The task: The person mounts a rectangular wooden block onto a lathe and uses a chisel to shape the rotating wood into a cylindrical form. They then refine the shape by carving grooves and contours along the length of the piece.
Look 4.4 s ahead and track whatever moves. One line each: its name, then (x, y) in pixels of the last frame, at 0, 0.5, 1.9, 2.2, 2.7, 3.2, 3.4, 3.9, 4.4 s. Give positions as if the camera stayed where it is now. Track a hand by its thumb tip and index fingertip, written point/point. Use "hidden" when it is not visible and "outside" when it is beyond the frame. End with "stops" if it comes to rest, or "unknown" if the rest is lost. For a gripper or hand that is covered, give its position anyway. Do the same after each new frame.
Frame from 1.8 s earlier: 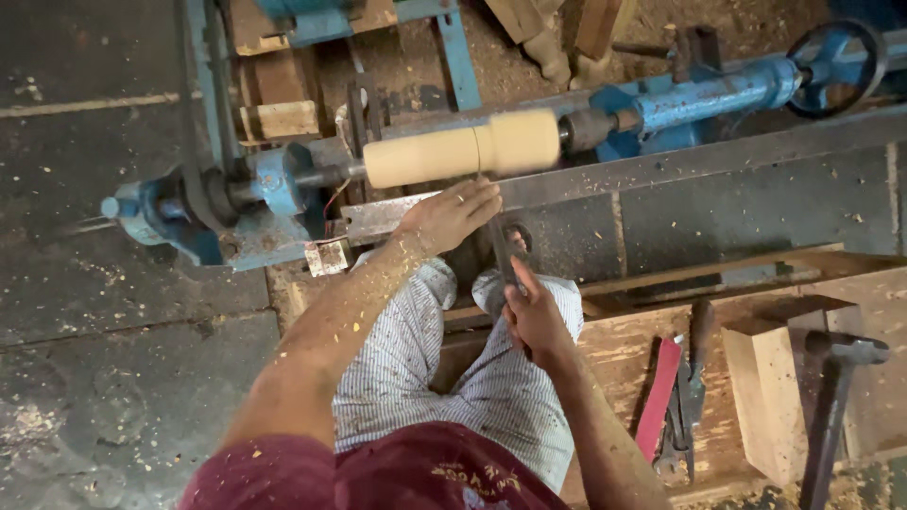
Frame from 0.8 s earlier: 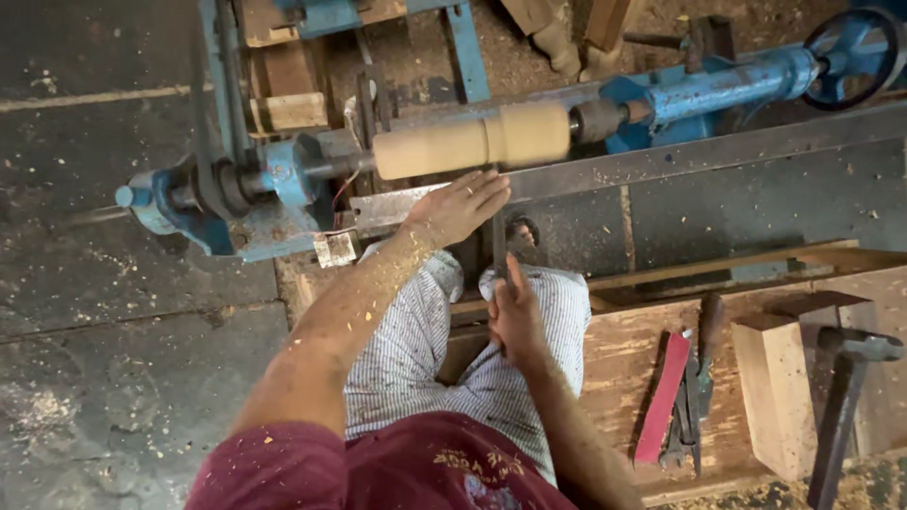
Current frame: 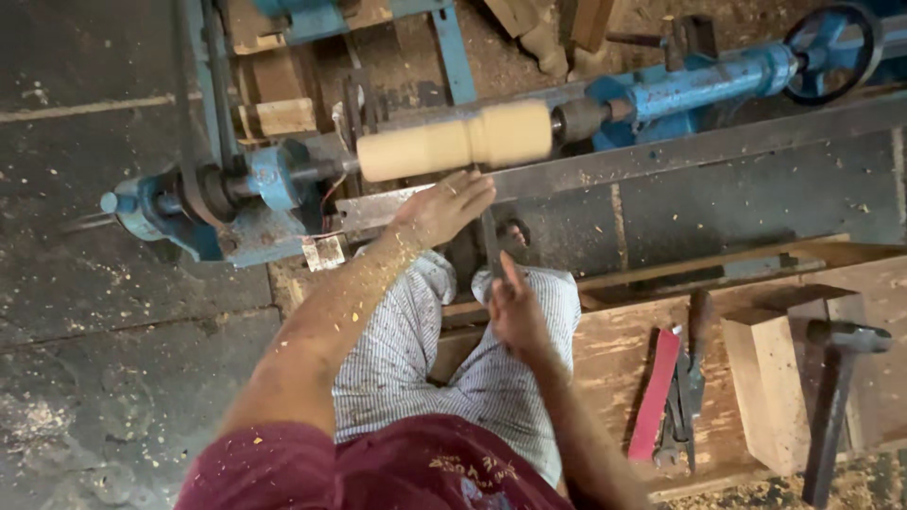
long dark metal turning chisel: (492, 252) (500, 255) (482, 257) (491, 257) (497, 254) (502, 254) (518, 246) (497, 252) (515, 248)
left hand: (462, 210)/(490, 186) (465, 214)/(490, 188) (468, 215)/(490, 190) (466, 213)/(490, 191) (467, 210)/(492, 188) (467, 210)/(491, 188) (481, 217)/(489, 187) (469, 211)/(486, 186) (479, 211)/(489, 183)
right hand: (493, 291)/(499, 249) (503, 283)/(506, 254) (478, 289)/(489, 262) (491, 284)/(498, 254) (499, 281)/(503, 249) (508, 282)/(506, 247) (531, 267)/(525, 242) (502, 279)/(503, 252) (528, 268)/(525, 244)

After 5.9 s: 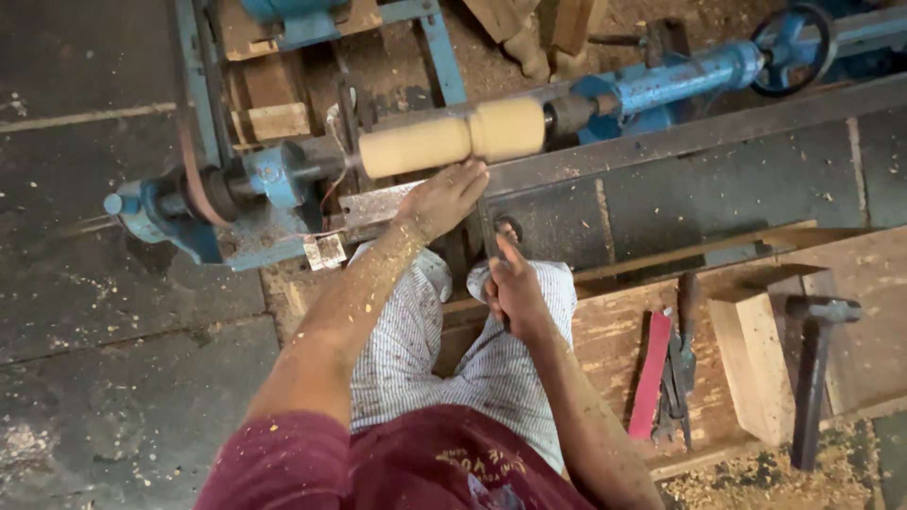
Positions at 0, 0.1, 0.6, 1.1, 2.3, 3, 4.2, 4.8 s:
long dark metal turning chisel: (490, 244) (492, 250) (488, 335) (492, 342) stops
left hand: (467, 200)/(482, 176) (465, 199)/(486, 173) (515, 322)/(523, 311) (524, 327)/(537, 315) (532, 318)/(544, 301) (529, 318)/(540, 297) (526, 337)/(514, 324) (529, 338)/(523, 331)
right hand: (495, 264)/(497, 236) (498, 275)/(500, 248) (478, 295)/(474, 289) (488, 294)/(478, 290) (485, 302)/(488, 284) (482, 301)/(485, 286) (477, 307)/(479, 299) (474, 309)/(479, 296)

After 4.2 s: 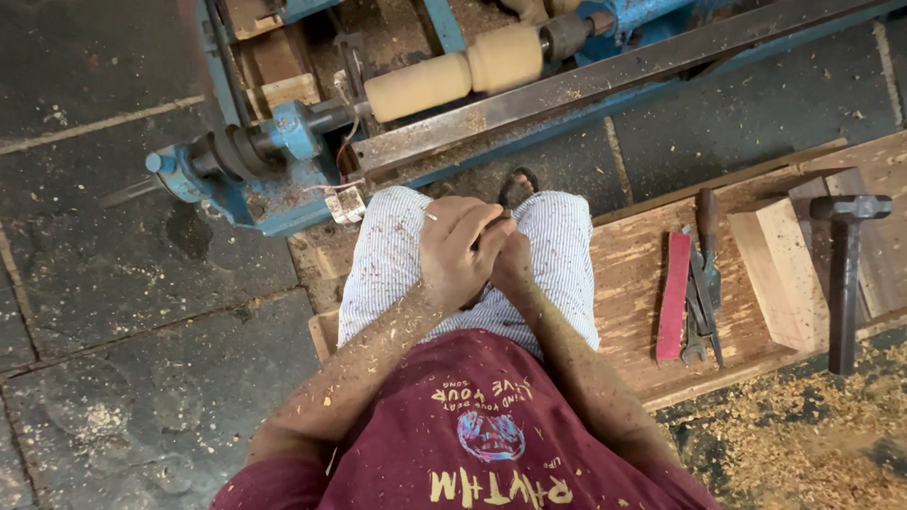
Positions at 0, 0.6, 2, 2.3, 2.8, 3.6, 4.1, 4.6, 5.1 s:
long dark metal turning chisel: (489, 264) (490, 263) (590, 220) (568, 222) (437, 227) (432, 243) (446, 224) (439, 213) (444, 201)
left hand: (509, 225)/(496, 210) (512, 223)/(504, 214) (416, 203)/(370, 168) (457, 173)/(418, 141) (400, 193)/(411, 162) (464, 229)/(459, 212) (419, 211)/(429, 186) (416, 175)/(426, 149) (418, 180)/(429, 152)
right hand: (477, 243)/(478, 235) (474, 247)/(478, 234) (550, 245)/(542, 243) (553, 256)/(543, 253) (444, 245)/(439, 251) (495, 217)/(477, 196) (452, 245)/(445, 248) (441, 232)/(449, 210) (450, 225)/(454, 201)

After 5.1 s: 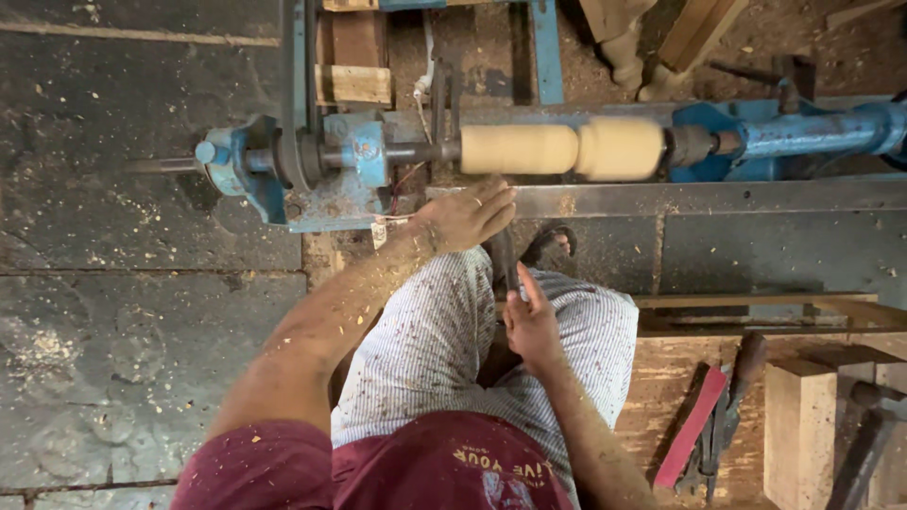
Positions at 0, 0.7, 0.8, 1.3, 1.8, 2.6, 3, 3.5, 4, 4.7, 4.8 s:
long dark metal turning chisel: (509, 264) (523, 255) (525, 256) (517, 259) (499, 263) (510, 264) (490, 267) (503, 262) (510, 259) stops
left hand: (486, 229)/(509, 206) (485, 226)/(507, 203) (485, 224)/(506, 202) (486, 220)/(507, 198) (487, 213)/(519, 196) (420, 232)/(485, 181) (417, 228)/(482, 188) (477, 218)/(508, 202) (476, 218)/(505, 199) (406, 233)/(483, 182) (406, 237)/(480, 182)
right hand: (510, 295)/(518, 265) (533, 287)/(533, 257) (534, 286)/(534, 254) (522, 285)/(524, 257) (492, 286)/(504, 261) (514, 289)/(520, 261) (487, 290)/(497, 265) (502, 288)/(511, 262) (513, 286)/(518, 258) stops

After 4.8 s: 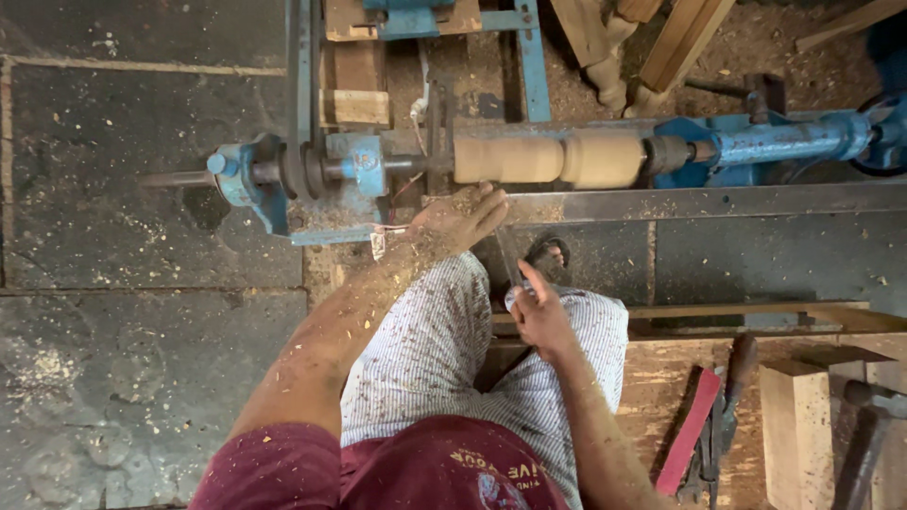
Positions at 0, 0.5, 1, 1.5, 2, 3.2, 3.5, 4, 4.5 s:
long dark metal turning chisel: (512, 265) (494, 268) (503, 268) (516, 267) (531, 260) (522, 267) (528, 262) (531, 255) (534, 256)
left hand: (408, 242)/(478, 189) (476, 221)/(516, 202) (489, 227)/(520, 208) (481, 230)/(515, 210) (490, 224)/(511, 206) (500, 227)/(530, 208) (460, 192)/(500, 179) (434, 214)/(490, 189) (495, 216)/(506, 199)
right hand: (516, 291)/(517, 263) (485, 294)/(497, 272) (499, 295)/(509, 270) (520, 296)/(523, 267) (542, 284)/(539, 257) (517, 300)/(521, 269) (533, 295)/(535, 266) (540, 287)/(539, 258) (542, 281)/(537, 252)

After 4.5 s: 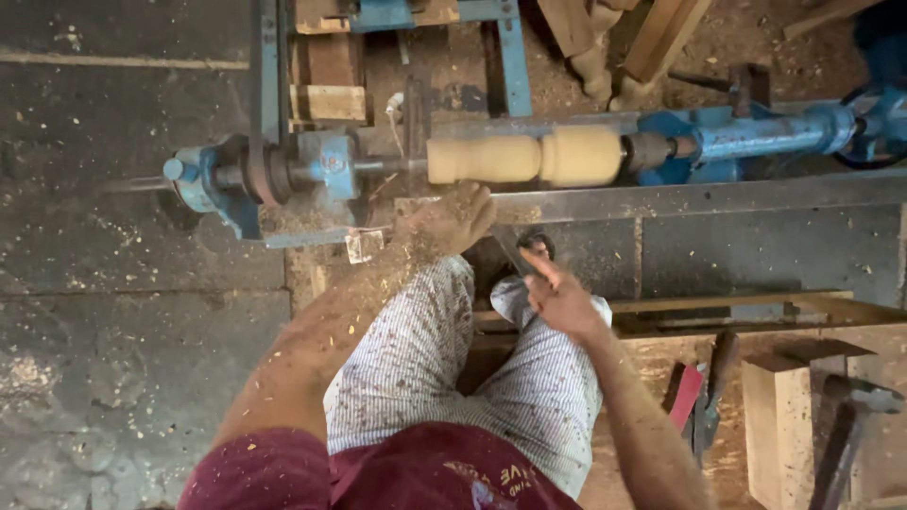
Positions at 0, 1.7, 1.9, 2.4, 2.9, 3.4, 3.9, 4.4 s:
long dark metal turning chisel: (519, 261) (526, 256) (512, 258) (497, 272) (496, 272) (512, 270) (521, 266) (524, 263)
left hand: (480, 218)/(490, 202) (496, 238)/(497, 201) (410, 217)/(438, 188) (415, 245)/(471, 192) (480, 242)/(512, 215) (484, 233)/(512, 214) (493, 228)/(516, 210) (491, 230)/(505, 207)
right hand: (526, 286)/(521, 257) (543, 278)/(533, 251) (529, 284)/(522, 256) (495, 300)/(504, 273) (492, 300)/(506, 274) (510, 302)/(515, 274) (530, 299)/(529, 268) (539, 293)/(534, 265)

